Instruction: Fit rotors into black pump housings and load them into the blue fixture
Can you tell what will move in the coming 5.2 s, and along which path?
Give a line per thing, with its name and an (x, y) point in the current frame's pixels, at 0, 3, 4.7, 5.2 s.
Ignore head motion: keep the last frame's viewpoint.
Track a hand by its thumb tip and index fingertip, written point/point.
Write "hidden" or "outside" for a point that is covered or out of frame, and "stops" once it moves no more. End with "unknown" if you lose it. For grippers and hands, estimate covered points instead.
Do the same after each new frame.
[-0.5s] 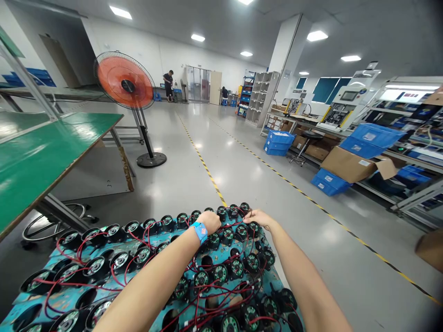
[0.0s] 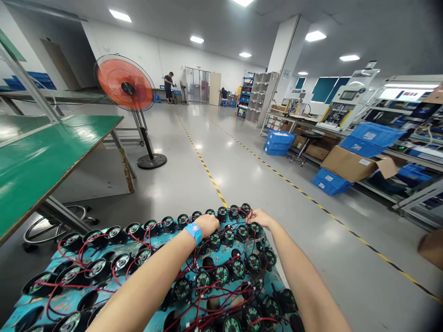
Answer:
blue fixture loaded with black pump housings: (176, 297) (172, 232) hidden hidden
left hand: (219, 233)/(219, 227) outside/(51, 315) unknown
right hand: (243, 218)/(242, 217) (230, 319)/(237, 296) unknown

